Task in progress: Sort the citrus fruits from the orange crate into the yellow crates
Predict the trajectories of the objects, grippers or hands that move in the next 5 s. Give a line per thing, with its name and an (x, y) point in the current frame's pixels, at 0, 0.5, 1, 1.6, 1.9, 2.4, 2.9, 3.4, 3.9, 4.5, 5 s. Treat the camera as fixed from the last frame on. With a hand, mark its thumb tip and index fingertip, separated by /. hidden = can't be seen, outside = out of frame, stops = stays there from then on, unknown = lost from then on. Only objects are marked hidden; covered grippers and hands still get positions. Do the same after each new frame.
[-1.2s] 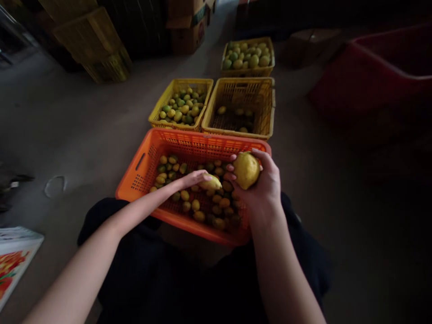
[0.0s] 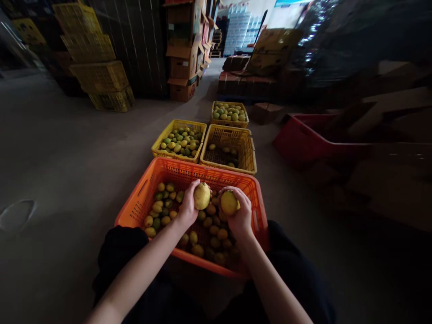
yellow lemon: (229, 202) (230, 205) (228, 203) (224, 200) (225, 203) (227, 203) (217, 199) (208, 196) (199, 193) stops
large green-yellow lemon: (202, 195) (199, 194) (199, 195) (199, 188) (197, 193) (199, 198) (208, 200) (203, 206) (237, 202) (223, 203) (222, 204)
left hand: (200, 180)/(205, 186) (195, 181)/(200, 183) (195, 184)/(201, 185) (197, 180)/(204, 174) (194, 184)/(200, 175) (196, 188)/(201, 180) (200, 188)/(208, 180) (201, 191)/(211, 187) (194, 185)/(199, 177) (193, 186)/(199, 181) (192, 186)/(198, 182)

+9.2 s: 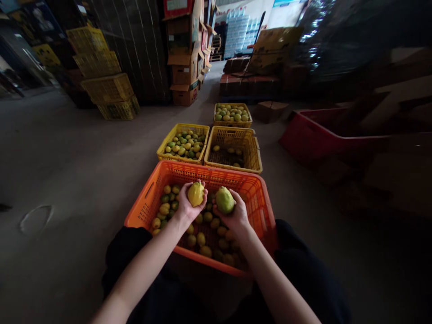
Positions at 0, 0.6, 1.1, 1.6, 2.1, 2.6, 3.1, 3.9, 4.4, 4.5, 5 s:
yellow lemon: (196, 193) (193, 193) (195, 189) (195, 189) (197, 192) (195, 194) (188, 196) (196, 195) (195, 193) (194, 194) (198, 189)
left hand: (194, 184)/(198, 180) (192, 182)/(195, 182) (193, 181)/(196, 179) (193, 179)/(198, 180) (194, 181)/(200, 183) (194, 182)/(199, 185) (186, 184)/(187, 188) (192, 184)/(196, 184) (193, 186)/(197, 182) (191, 184)/(194, 182) (194, 186)/(201, 183)

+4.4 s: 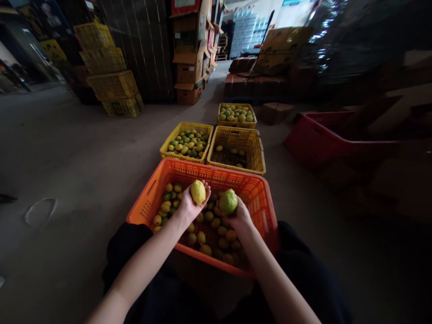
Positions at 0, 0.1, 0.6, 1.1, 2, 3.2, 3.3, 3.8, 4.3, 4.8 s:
yellow lemon: (198, 192) (197, 192) (201, 188) (201, 189) (205, 190) (209, 194) (205, 190) (199, 192) (194, 195) (195, 195)
large green-yellow lemon: (228, 202) (228, 204) (224, 198) (225, 197) (225, 198) (222, 199) (222, 195) (221, 190) (212, 195) (213, 195)
left hand: (196, 185)/(200, 180) (194, 183)/(198, 181) (197, 184)/(205, 182) (197, 185)/(206, 186) (199, 184)/(210, 190) (206, 184)/(210, 190) (210, 190)/(204, 183) (204, 200)/(200, 185) (198, 202)/(194, 189) (200, 203)/(189, 186)
right hand: (231, 195)/(230, 194) (230, 196)/(227, 193) (227, 190)/(224, 189) (229, 190)/(225, 192) (229, 190)/(221, 194) (222, 188)/(216, 194) (222, 188)/(220, 190) (217, 197)/(218, 185) (208, 206)/(215, 191) (207, 207)/(223, 190)

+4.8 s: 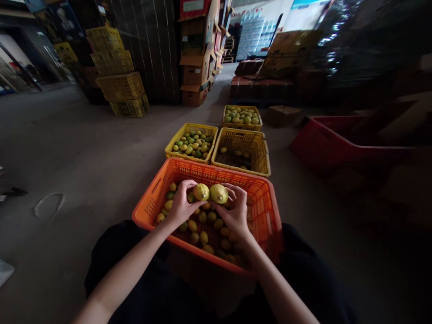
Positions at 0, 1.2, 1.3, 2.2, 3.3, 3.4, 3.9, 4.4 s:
yellow lemon: (201, 193) (194, 190) (193, 191) (196, 195) (204, 189) (206, 189) (204, 189) (192, 195)
large green-yellow lemon: (219, 193) (222, 190) (225, 192) (229, 204) (234, 204) (235, 203) (233, 204) (231, 204)
left hand: (206, 201)/(196, 184) (187, 185)/(196, 184) (187, 182)/(196, 184) (192, 184)/(200, 186) (201, 180)/(204, 181) (202, 180)/(206, 180) (202, 180)/(207, 180) (191, 185)/(195, 185)
right hand: (212, 205)/(229, 189) (230, 190)/(227, 187) (230, 189)/(225, 187) (232, 195)/(227, 195) (237, 198)/(235, 197) (239, 197)/(237, 196) (235, 200)/(231, 196) (234, 200)/(230, 196)

